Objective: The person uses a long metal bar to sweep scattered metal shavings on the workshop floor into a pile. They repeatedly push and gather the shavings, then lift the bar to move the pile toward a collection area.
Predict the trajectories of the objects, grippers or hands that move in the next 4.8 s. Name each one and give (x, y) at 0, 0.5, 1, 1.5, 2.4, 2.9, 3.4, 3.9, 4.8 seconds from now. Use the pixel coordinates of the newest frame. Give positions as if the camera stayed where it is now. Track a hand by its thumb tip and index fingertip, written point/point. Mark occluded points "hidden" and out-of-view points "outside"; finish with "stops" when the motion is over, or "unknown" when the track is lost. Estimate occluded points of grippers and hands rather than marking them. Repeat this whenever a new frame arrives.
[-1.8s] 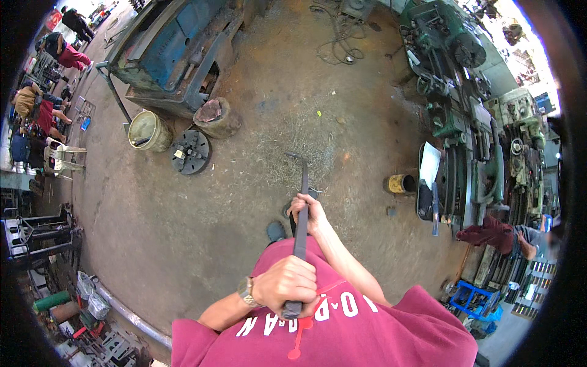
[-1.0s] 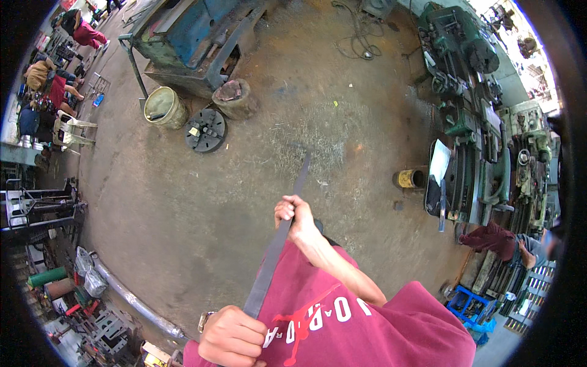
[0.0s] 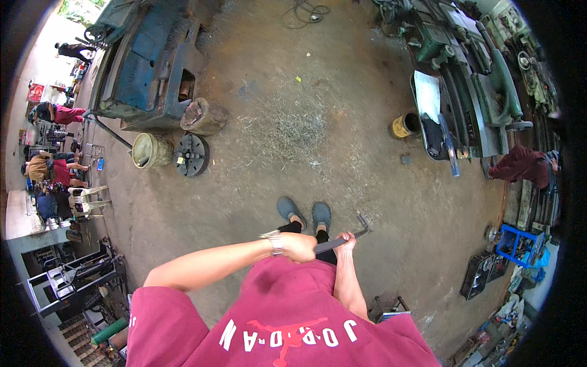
long metal bar with hooked end: (338, 242) (334, 239) (290, 181) (236, 225) (200, 255) (183, 238) (193, 212) (170, 209) (174, 219)
tangle of metal shavings: (286, 128) (286, 128) (284, 133) (250, 148) (220, 183) (215, 179) (219, 172) (217, 168) (223, 175)
left hand: (307, 261)/(299, 260) (303, 266)/(300, 258) (255, 226)/(254, 217) (205, 299)/(207, 291) (180, 312)/(183, 301) (152, 282)/(147, 291) (157, 244)/(150, 254) (111, 228)/(120, 240) (127, 240)/(132, 249)
right hand: (349, 231)/(349, 238) (347, 224)/(347, 232) (300, 164)/(303, 167) (245, 204)/(246, 207) (214, 232)/(213, 231) (208, 221)/(206, 220) (214, 206)/(214, 205) (204, 198)/(203, 197) (204, 201)/(205, 201)

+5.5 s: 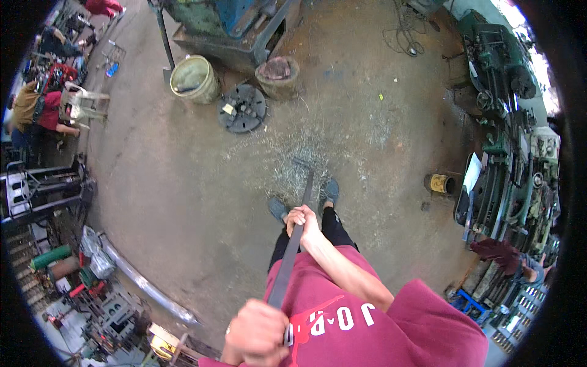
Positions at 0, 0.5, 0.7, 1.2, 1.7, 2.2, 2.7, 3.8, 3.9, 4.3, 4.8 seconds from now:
long metal bar with hooked end: (295, 239) (286, 267) (307, 249) (332, 189) (337, 219) (323, 293) (316, 336) (351, 355) (350, 351) (333, 335) (328, 304)
tangle of metal shavings: (301, 162) (301, 175) (303, 169) (304, 163) (297, 178) (303, 200) (299, 232) (310, 185) stops
left hand: (285, 346)/(261, 344) outside outside/(241, 363) (340, 245)/(330, 255) (359, 293)/(353, 300) outside outside outside outside outside outside
right hand: (297, 205)/(304, 214) (296, 222)/(303, 231) (318, 204)/(325, 214) (327, 165)/(330, 165) (323, 198)/(325, 197) (320, 255)/(321, 255) (316, 308)/(317, 311) (350, 285)/(354, 292) (354, 290)/(353, 298) (344, 280)/(347, 286) (339, 254)/(340, 262)

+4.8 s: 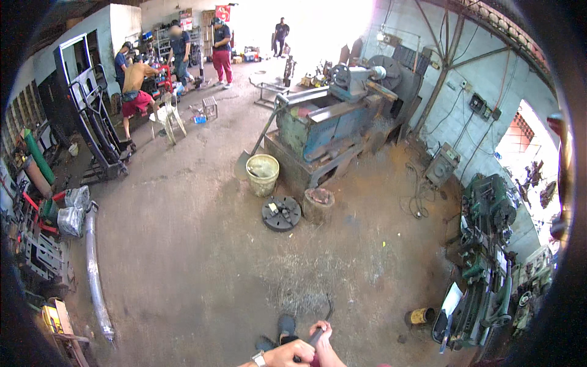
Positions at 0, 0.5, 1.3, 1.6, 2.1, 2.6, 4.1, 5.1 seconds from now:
long metal bar with hooked end: (317, 336) (367, 303) (330, 352) (292, 357) (284, 330) (291, 273) (266, 268) (305, 243)
tangle of metal shavings: (299, 292) (299, 292) (299, 292) (299, 292) (299, 292) (341, 253) (351, 235) (372, 211)
left hand: (312, 366)/(303, 363) (374, 356)/(364, 349) (339, 366)/(331, 362) outside (277, 340)/(277, 327) (282, 261)/(279, 251) (243, 226)/(247, 225) (270, 232)/(265, 227)
right hand: (327, 322)/(326, 328) (372, 293)/(371, 298) (331, 355)/(329, 360) (295, 358)/(291, 363) (284, 331)/(282, 335) (290, 282)/(292, 283) (267, 281)/(266, 281) (307, 244)/(304, 245)

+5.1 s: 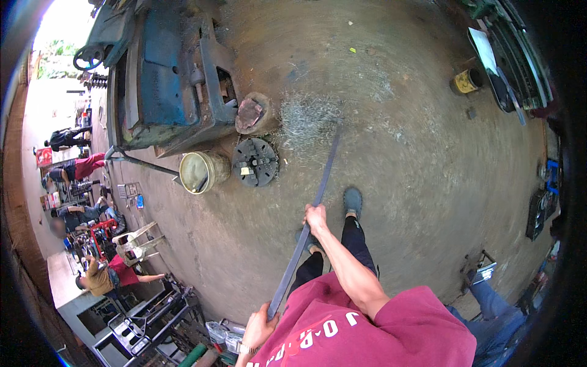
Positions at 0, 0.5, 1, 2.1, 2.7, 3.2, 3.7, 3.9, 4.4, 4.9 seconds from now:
long metal bar with hooked end: (305, 231) (277, 254) (273, 245) (307, 267) (316, 308) (294, 287) (287, 278) (278, 277) (252, 276) (245, 277)
tangle of metal shavings: (310, 121) (257, 158) (249, 174) (313, 194) (311, 272) (291, 243) (299, 222) (294, 220) (247, 215) (221, 223)
left hand: (279, 316)/(270, 306) (260, 342)/(262, 335) (259, 314)/(265, 310) (298, 349)/(293, 349) outside (292, 348)/(294, 347) (277, 338)/(281, 338) (261, 332)/(264, 333) (223, 319)/(226, 320) (214, 315)/(216, 316)
right hand: (307, 205)/(307, 210) (274, 244)/(287, 240) (277, 227)/(282, 228) (303, 253)/(303, 253) (317, 289)/(317, 287) (291, 270)/(299, 265) (281, 263)/(287, 258) (275, 259)/(277, 260) (264, 254)/(263, 259) (262, 253)/(263, 256)

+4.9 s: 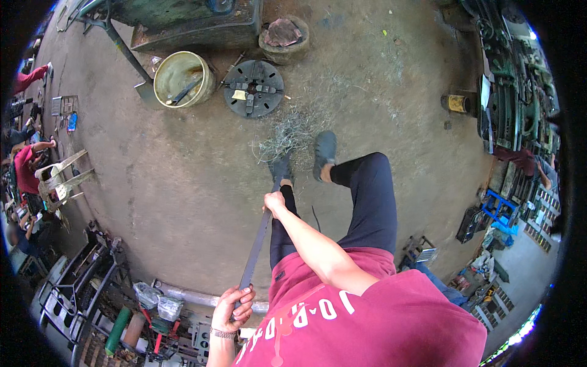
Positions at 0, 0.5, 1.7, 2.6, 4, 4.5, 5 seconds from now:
long metal bar with hooked end: (263, 225) (261, 215) (284, 233) (268, 220) (348, 260) (334, 239) (255, 217)
tangle of metal shavings: (289, 136) (280, 133) (286, 129) (296, 135) (310, 144) (310, 144) (284, 136)
left hand: (246, 290)/(249, 291) (239, 301)/(238, 300) (254, 361)/(248, 350) (200, 306)/(198, 302) (254, 308)/(255, 303) (282, 299)/(281, 296) (208, 297)/(202, 287)
right hand: (265, 195)/(265, 200) (265, 194)/(268, 200) (281, 209)/(286, 214) (271, 204)/(273, 210) (366, 233)/(366, 241) (346, 209)/(345, 213) (268, 181)/(270, 185)

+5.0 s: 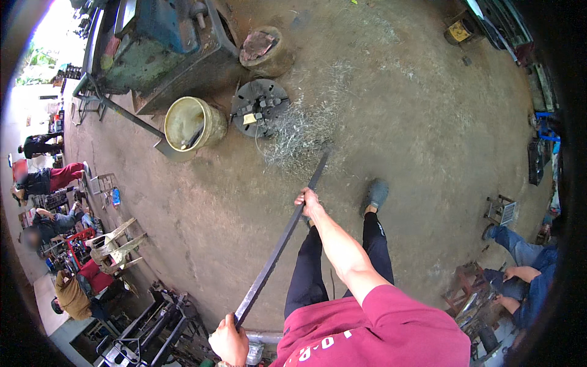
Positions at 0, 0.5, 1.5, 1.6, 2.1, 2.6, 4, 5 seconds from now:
long metal bar with hooked end: (289, 229) (283, 253) (253, 241) (265, 255) (302, 287) (344, 310) hidden hidden
tangle of metal shavings: (299, 136) (291, 133) (276, 115) (279, 121) (302, 161) (374, 186) (551, 173) hidden
left hand: (238, 328)/(230, 316) (220, 358)/(210, 354) (219, 348)/(214, 349) (228, 359)/(222, 359) outside (240, 363)/(231, 365) (501, 234)/(484, 232) unknown
right hand: (301, 190)/(305, 193) (296, 222)/(297, 229) (258, 207)/(261, 214) (270, 222)/(273, 230) (312, 275)/(312, 282) (376, 279)/(374, 286) unknown

